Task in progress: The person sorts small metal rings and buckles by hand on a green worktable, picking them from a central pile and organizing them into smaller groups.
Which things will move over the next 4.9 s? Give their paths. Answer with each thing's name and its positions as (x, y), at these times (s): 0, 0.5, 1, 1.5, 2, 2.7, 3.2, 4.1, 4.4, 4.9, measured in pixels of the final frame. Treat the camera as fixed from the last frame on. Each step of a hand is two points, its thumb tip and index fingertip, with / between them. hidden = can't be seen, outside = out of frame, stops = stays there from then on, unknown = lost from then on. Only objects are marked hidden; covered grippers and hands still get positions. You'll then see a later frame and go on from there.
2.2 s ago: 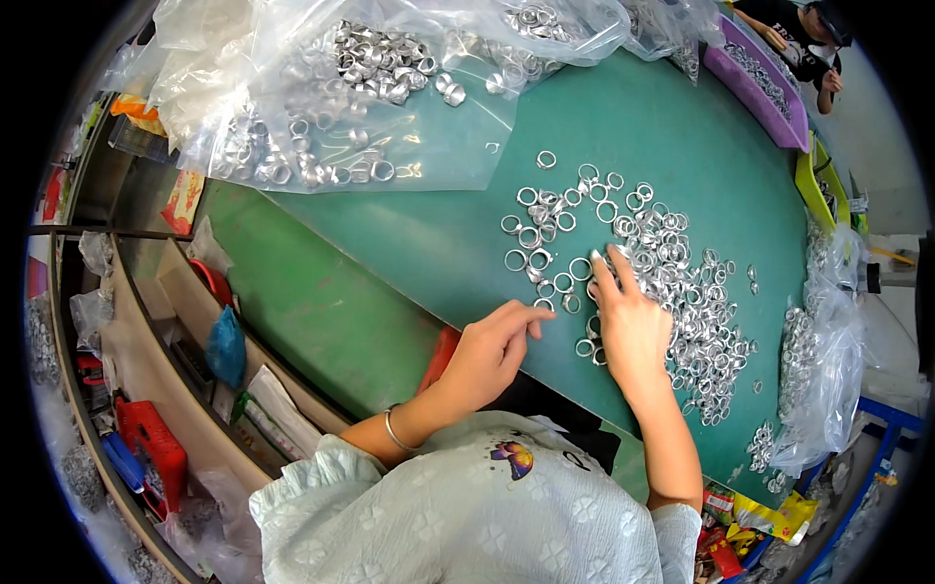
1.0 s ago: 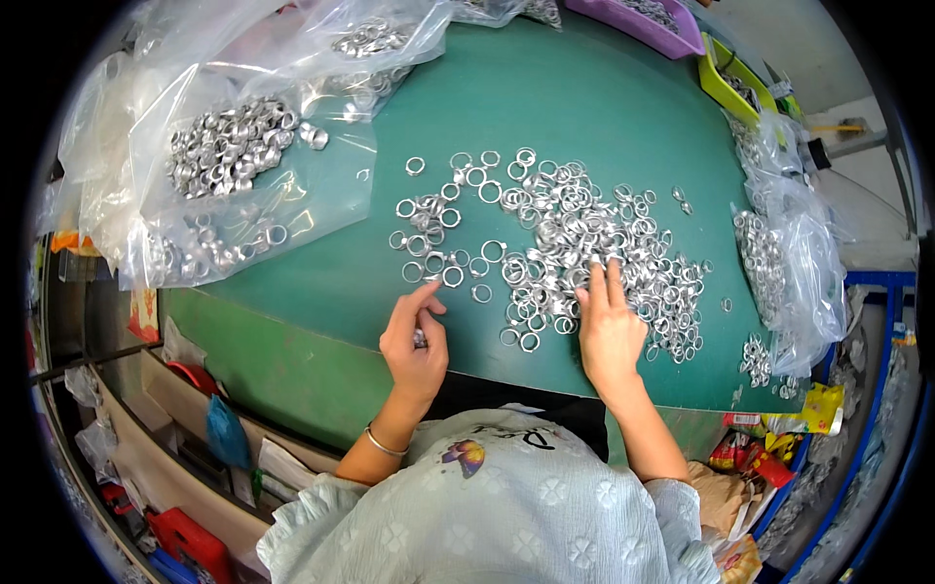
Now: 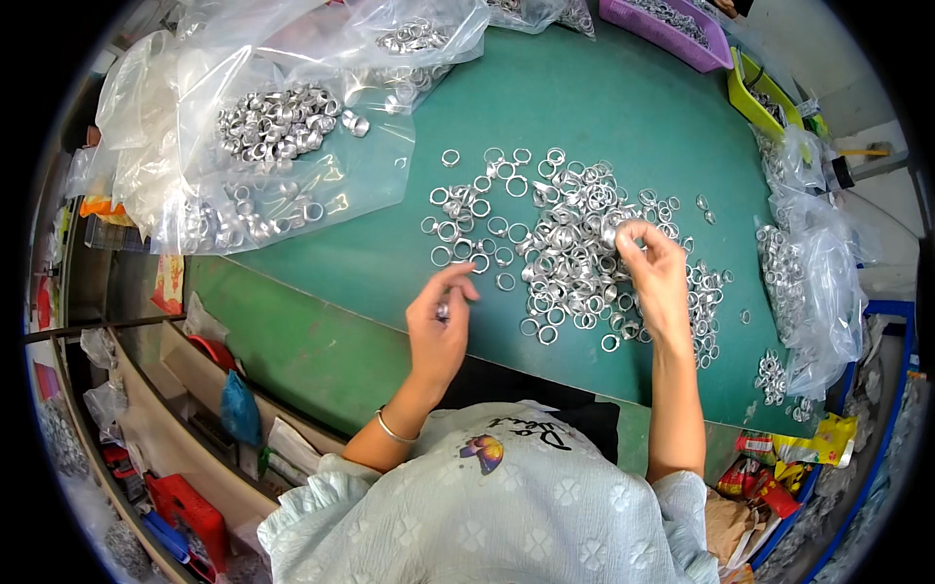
handful of silver rings: (441, 311) (529, 309) (528, 366) hidden hidden hidden hidden (553, 332) (542, 340) (525, 352)
wide silver ring: hidden hidden hidden hidden hidden (636, 263) (620, 280) (584, 318) (577, 334) (537, 316)
left hand: (467, 290)/(477, 268) (543, 322)/(553, 297) (562, 364)/(568, 377) (540, 319)/(557, 305) (549, 327)/(576, 318) (513, 301)/(531, 287) (518, 294)/(536, 276) (583, 333)/(594, 298) (572, 339)/(593, 305) (544, 318)/(566, 309)
right hand: (615, 237)/(613, 239) (632, 280)/(637, 265) (556, 307)/(545, 266) (648, 269)/(650, 263) (656, 303)/(659, 294) (637, 266)/(646, 263) (561, 282)/(567, 273) (599, 310)/(582, 308) (598, 312)/(585, 327) (618, 313)/(605, 323)

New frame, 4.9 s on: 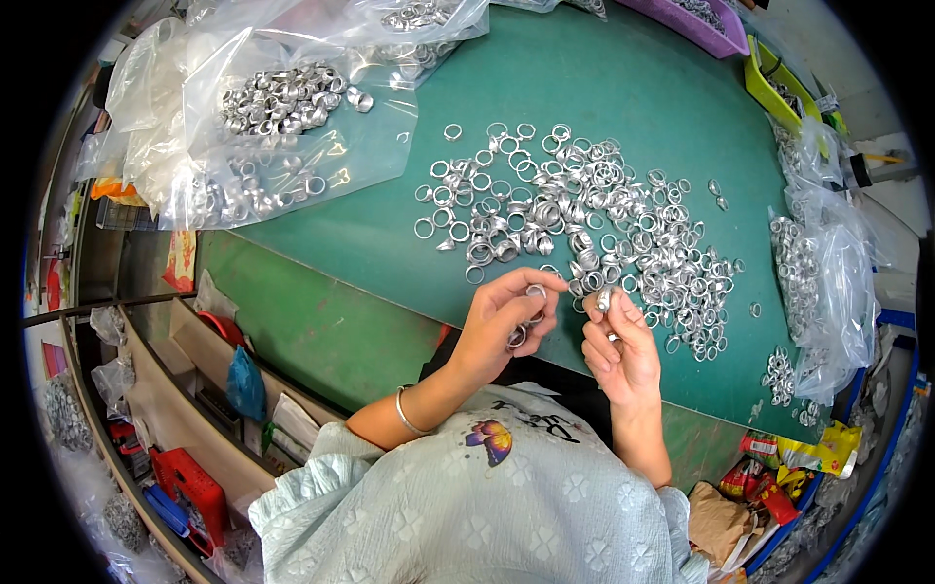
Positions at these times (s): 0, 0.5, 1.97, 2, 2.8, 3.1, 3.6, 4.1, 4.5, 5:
handful of silver rings: (520, 330) hidden (537, 324) (537, 324) (532, 332) (548, 339) (571, 348) (571, 341) (585, 356) (635, 342)
pile of silver rings: (584, 216) (584, 216) (584, 216) (584, 216) (584, 216) (595, 223) (590, 219) (607, 230) (597, 228) (597, 228)
wide silver ring: hidden hidden hidden hidden hidden hidden hidden hidden (699, 283) (674, 333)
left hand: (541, 296)/(565, 287) (541, 319)/(545, 300) (572, 346)/(582, 318) (572, 346)/(583, 318) (536, 288)/(554, 315) (564, 307)/(584, 309) (592, 330)/(605, 308) (588, 324)/(608, 302) (614, 329)/(626, 327) (661, 346)/(671, 320)
right hand: (620, 294)/(606, 304) (644, 286)/(655, 271) (599, 322)/(610, 309) (599, 323)/(610, 310) (694, 318)/(701, 309) (608, 298)/(626, 278) (699, 310)/(709, 299) (656, 318)/(657, 306) (699, 290)/(709, 285) (692, 337)/(684, 324)

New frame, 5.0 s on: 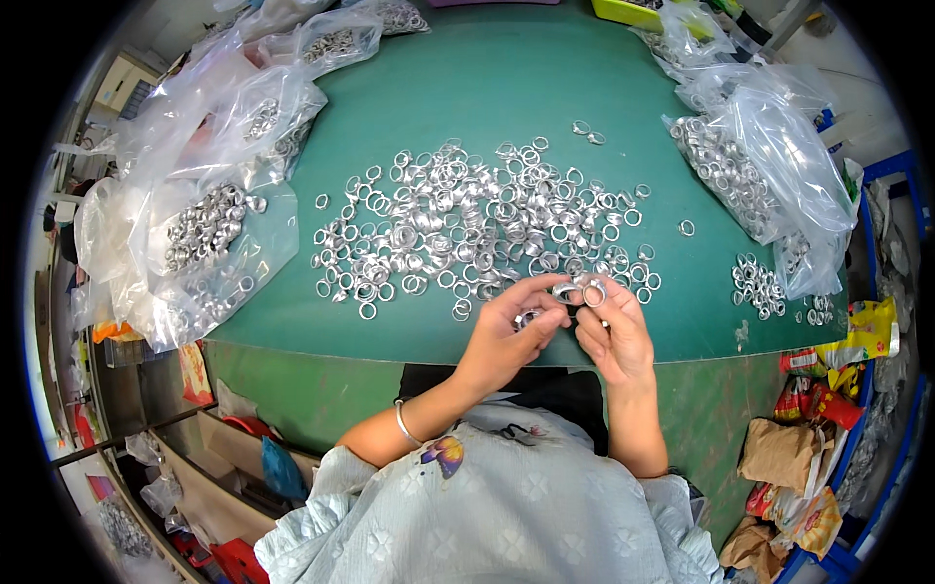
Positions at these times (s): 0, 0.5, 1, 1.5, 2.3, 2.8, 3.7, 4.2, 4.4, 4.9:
handful of silver rings: (526, 318) (518, 332) (522, 338) (511, 325) hidden hidden (546, 308) (544, 313) (537, 317) (521, 305)
wide silver ring: (568, 293) (554, 306) (561, 313) hidden hidden hidden hidden hidden hidden hidden
wide silver ring: (593, 293) (570, 312) (578, 317) (669, 312) hidden hidden hidden hidden hidden hidden
wide silver ring: hidden hidden hidden hidden hidden (665, 278) (618, 271) hidden hidden hidden
left hand: (555, 312)/(562, 281) (556, 326)/(557, 288) (556, 331)/(562, 300) (547, 322)/(557, 306) (551, 324)/(557, 298) (551, 320)/(559, 297) (569, 301)/(588, 274) (567, 285)/(592, 290) (562, 294)/(584, 289) (535, 279)/(554, 282)
right hand: (591, 289)/(578, 279) (576, 306)/(583, 292) (571, 313)/(575, 293) (686, 307)/(674, 290) (629, 296)/(636, 290) (662, 275)/(666, 263) (632, 266)/(617, 271) (656, 237)/(638, 248) (651, 188)/(635, 190) (609, 240)/(589, 231)

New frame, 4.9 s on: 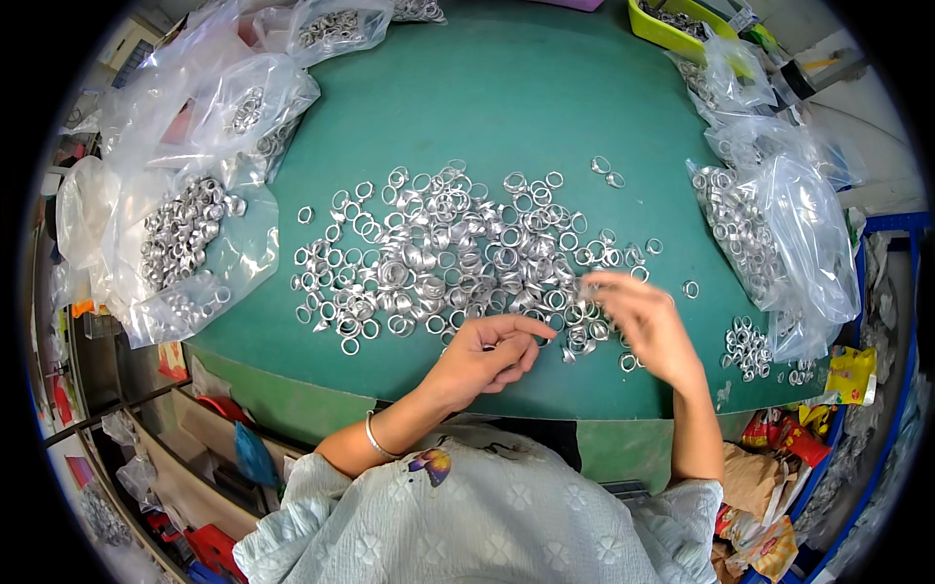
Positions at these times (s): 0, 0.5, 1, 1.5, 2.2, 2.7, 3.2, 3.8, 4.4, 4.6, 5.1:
handful of silver rings: (514, 362) (499, 348) (528, 342) (502, 356) (494, 346) (489, 339) (495, 345) (483, 354) (477, 356) (477, 353) (477, 345)
wide silver ring: hidden (573, 221) (562, 312) hidden hidden hidden hidden hidden hidden hidden hidden
wide silver ring: hidden hidden hidden hidden (564, 262) (566, 267) (536, 327) hidden hidden hidden hidden
left hand: (532, 337)/(551, 340) (538, 347)/(555, 342) (567, 350)/(569, 296) (518, 311)/(544, 328) (535, 352)/(543, 382) (526, 332)/(535, 314) (534, 341)/(543, 311) (518, 352)/(522, 368) (519, 350)/(520, 370) unknown
right hand: (614, 300)/(595, 288) (580, 229)/(590, 229) (576, 317)/(571, 314) (580, 271)/(579, 250) (574, 263)/(584, 241) (573, 267)/(560, 269) (560, 317)/(541, 327) (548, 260)/(554, 255) (553, 265)/(559, 256) (523, 284)/(525, 269) (554, 317)/(538, 302)

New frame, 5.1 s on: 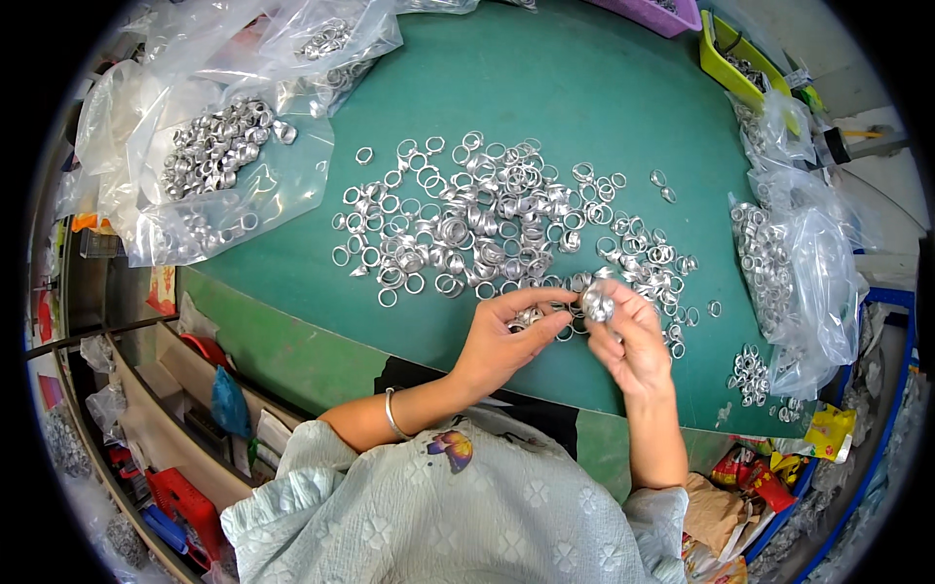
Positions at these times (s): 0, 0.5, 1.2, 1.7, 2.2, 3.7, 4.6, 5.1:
handful of silver rings: (526, 318) (533, 339) (531, 325) (531, 318) (529, 320) (521, 314) (533, 313) (514, 339)
wide silver ring: (596, 302) (591, 330) (582, 322) (578, 311) (582, 308) (560, 316) (573, 313) hidden
left hand: (563, 319)/(572, 303) (573, 349)/(588, 308) (567, 336)/(578, 304) (565, 326)/(573, 293) (564, 324)/(574, 293) (555, 312)/(562, 317) (554, 305)/(571, 312) (536, 304)/(550, 307)
right hand: (605, 304)/(591, 288) (595, 328)/(584, 311) (596, 320)/(590, 310) (590, 327)/(588, 308) (587, 325)/(587, 314) (598, 305)/(590, 299) (575, 329)/(568, 323) (599, 317)/(599, 306)

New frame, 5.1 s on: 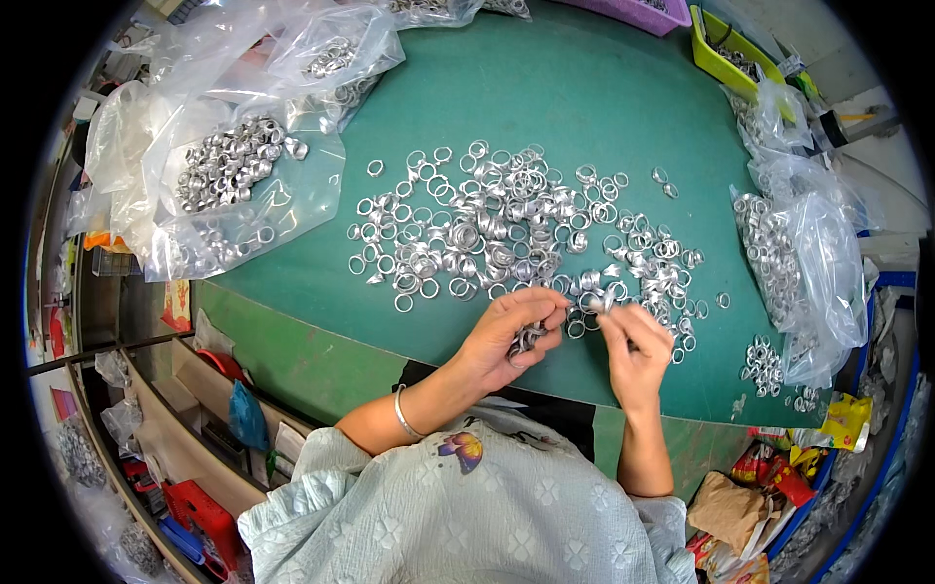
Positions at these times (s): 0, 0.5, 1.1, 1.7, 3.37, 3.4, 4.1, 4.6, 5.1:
handful of silver rings: (526, 337) (505, 347) (515, 320) (536, 336) (497, 339) (496, 338) (479, 341) (487, 341) (510, 356)
wide silver ring: hidden hidden (606, 294) (581, 328) hidden hidden hidden hidden hidden
left hand: (546, 302)/(559, 304) (527, 315)/(541, 315) (548, 322)/(558, 298) (571, 343)/(582, 307) (514, 341)/(512, 322) (514, 341)/(513, 321) (508, 344)/(510, 324) (520, 354)/(525, 325) (538, 361)/(550, 330)
right hand: (607, 313)/(607, 301) (667, 288)/(653, 271) (621, 287)/(608, 299) (597, 316)/(577, 315) (542, 328)/(557, 304) (545, 328)/(558, 304) (579, 323)/(597, 297) (539, 349)/(542, 341) (591, 326)/(570, 304)

